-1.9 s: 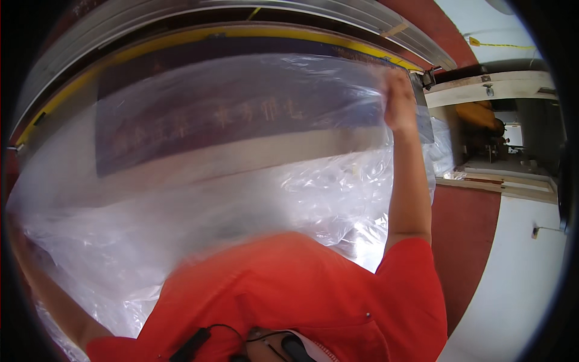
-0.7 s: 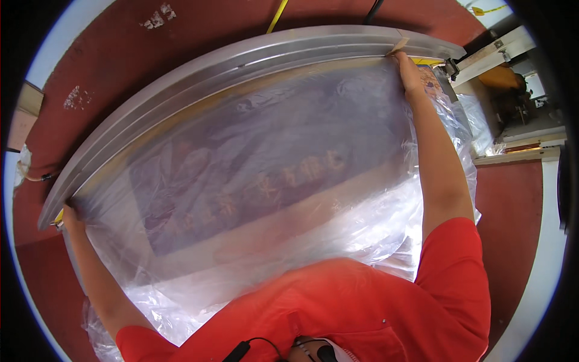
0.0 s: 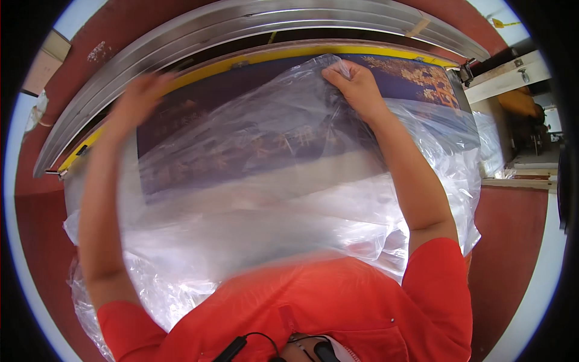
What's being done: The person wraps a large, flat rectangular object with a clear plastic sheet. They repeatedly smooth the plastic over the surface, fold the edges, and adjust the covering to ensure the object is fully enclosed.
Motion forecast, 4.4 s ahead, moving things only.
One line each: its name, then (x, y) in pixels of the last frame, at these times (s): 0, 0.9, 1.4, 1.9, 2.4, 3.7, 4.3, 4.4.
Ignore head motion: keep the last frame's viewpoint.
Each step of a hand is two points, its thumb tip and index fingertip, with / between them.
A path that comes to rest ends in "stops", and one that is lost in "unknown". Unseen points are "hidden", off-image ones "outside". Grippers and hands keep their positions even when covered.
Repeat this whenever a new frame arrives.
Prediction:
large clear plastic sheet: (271, 186) (271, 230) (332, 166) (256, 204) (189, 259) (278, 223) (281, 217) (281, 217)
left hand: (159, 94)/(155, 86) (57, 274)/(56, 279) (62, 177)/(58, 178) (72, 221)/(70, 223) (74, 207)/(73, 208) (70, 205)/(68, 208) (68, 209)/(66, 212) (67, 210)/(66, 213)
right hand: (324, 73)/(325, 76) (395, 216)/(399, 214) (514, 109)/(520, 103) (438, 81)/(440, 70) (340, 51)/(339, 31) (468, 191)/(459, 182) (417, 139)/(431, 111) (420, 133)/(434, 108)

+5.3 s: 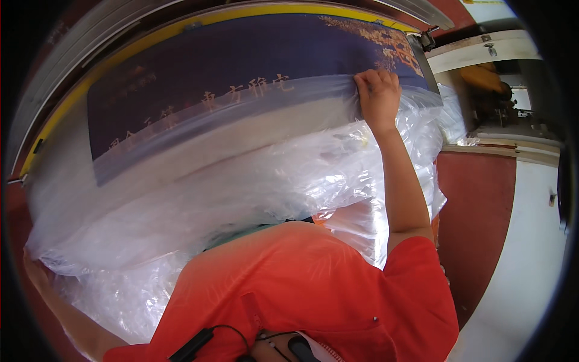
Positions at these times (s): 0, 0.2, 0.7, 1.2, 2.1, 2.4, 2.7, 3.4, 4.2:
large clear plastic sheet: (231, 181) (222, 163) (223, 120) (215, 123) (221, 141) (247, 146) (236, 174) (260, 117) (160, 201)
left hand: (25, 250)/(28, 243) (17, 230)/(19, 230) (34, 150)/(30, 151) (30, 158)/(32, 157) (67, 104)/(70, 98) (264, 26)/(255, 32) (59, 184)/(61, 182) (37, 161)/(38, 162) (39, 200)/(39, 203)
right hand: (359, 77)/(364, 76) (381, 63)/(378, 70) (367, 10)/(370, 20) (376, 16)/(373, 19) (291, 31)/(290, 31) (276, 34)/(280, 35) (236, 111)/(242, 104) (494, 108)/(501, 102) (367, 38)/(372, 25)

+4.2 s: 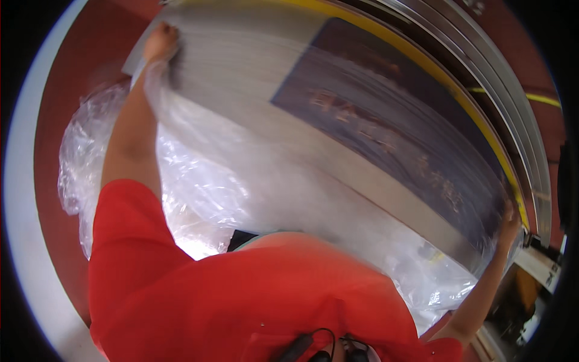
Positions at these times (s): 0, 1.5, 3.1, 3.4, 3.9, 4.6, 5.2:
large clear plastic sheet: (303, 167) (380, 197) (386, 161) (374, 149) (382, 157) (387, 224) (407, 246)
left hand: (173, 26)/(169, 28) (175, 23)/(171, 25) outside outside outside (174, 17)/(176, 9) (488, 195)/(480, 188)
right hand: (507, 212)/(516, 205) (498, 287)/(494, 287) (520, 199)/(518, 205) (520, 194)/(515, 201) (523, 205)/(517, 203) (402, 211)/(437, 171) (410, 241)/(446, 217)

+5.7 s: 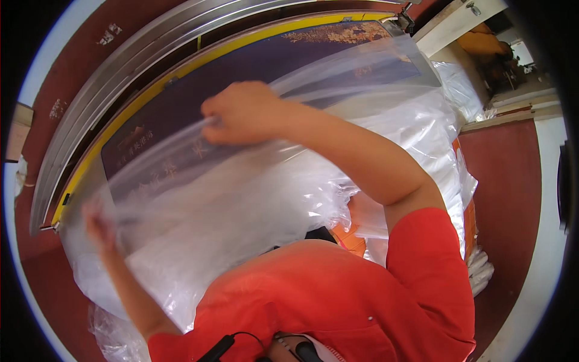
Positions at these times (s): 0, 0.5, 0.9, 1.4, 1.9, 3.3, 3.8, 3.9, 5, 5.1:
large clear plastic sheet: (249, 186) (242, 182) (251, 154) (204, 192) (178, 236) (202, 235) (208, 208) (221, 196) (218, 207) (212, 209)
left hand: (93, 223)/(89, 212) (74, 262)/(69, 259) (69, 225)/(65, 224) (71, 238)/(69, 238) (71, 224)/(74, 224) (74, 220)/(72, 221) (74, 223)/(73, 227) (73, 227)/(72, 230) (75, 248)/(76, 247) (72, 255)/(76, 250)
right hand: (212, 131)/(216, 116) (444, 53)/(439, 49) (404, 72)/(410, 53) (367, 53)/(367, 38) (313, 31)/(309, 19) (435, 94)/(424, 88) (462, 29)/outside (374, 68)/(363, 40) (279, 88)/(279, 68) (277, 69)/(282, 59)

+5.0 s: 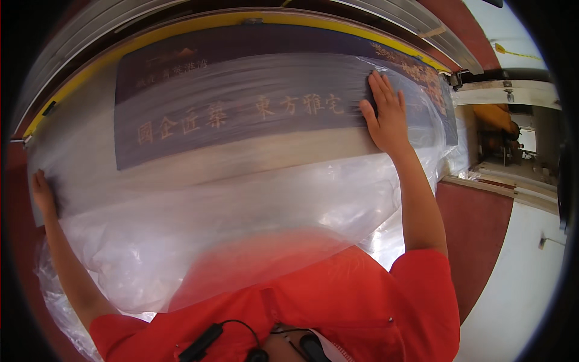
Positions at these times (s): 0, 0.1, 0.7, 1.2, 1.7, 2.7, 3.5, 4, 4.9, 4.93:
large clear plastic sheet: (244, 181) (238, 181) (232, 162) (234, 128) (234, 133) (262, 170) (222, 165) (254, 187) (244, 174) (245, 175)
left hand: (39, 173)/(40, 171) (33, 181)/(38, 175) (26, 166)/(29, 166) (49, 96)/(52, 105) (45, 101)/(50, 101) (276, 84)/(268, 84) (69, 102)/(66, 106) (75, 91)/(71, 94) (68, 134)/(67, 135) (68, 136)/(67, 137)
right hand: (366, 97)/(375, 80) (372, 79)/(378, 72) (396, 62)/(396, 66) (400, 40)/(400, 49) (404, 39)/(398, 46) (362, 63)/(366, 66) (380, 203)/(379, 197) (402, 195)/(396, 193) (347, 126)/(355, 95) (350, 122)/(359, 92)

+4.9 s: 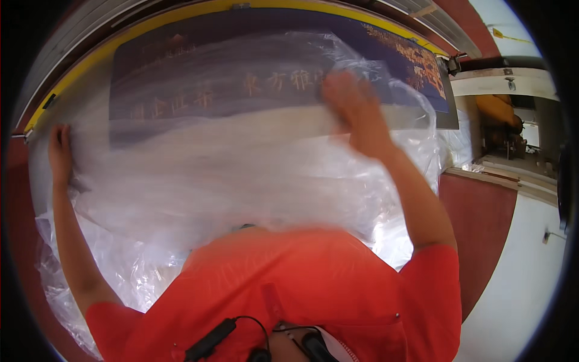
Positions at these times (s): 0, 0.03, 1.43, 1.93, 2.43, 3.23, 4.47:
large clear plastic sheet: (235, 154) (236, 155) (224, 139) (220, 133) (214, 129) (223, 106) (193, 219)
left hand: (67, 124)/(67, 125) (67, 126)/(66, 127) (68, 118)/(66, 122) (66, 120)/(65, 124) (41, 126)/(46, 124) (63, 75)/(69, 78) (89, 221)/(87, 217)
right hand: (339, 105)/(345, 73) (342, 100)/(350, 70) (378, 37)/(383, 34) (353, 30)/(365, 31) (355, 24)/(362, 27) (384, 17)/(380, 26) (196, 129)/(210, 125)

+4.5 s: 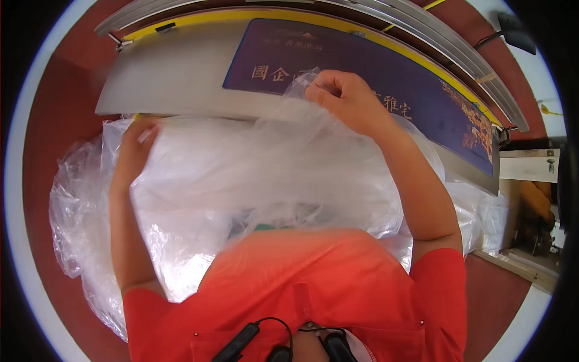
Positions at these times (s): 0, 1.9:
large clear plastic sheet: (267, 172) (348, 156)
left hand: (156, 136)/(155, 133) (124, 88)/(122, 81)
right hand: (313, 94)/(320, 99) (485, 183)/(494, 179)

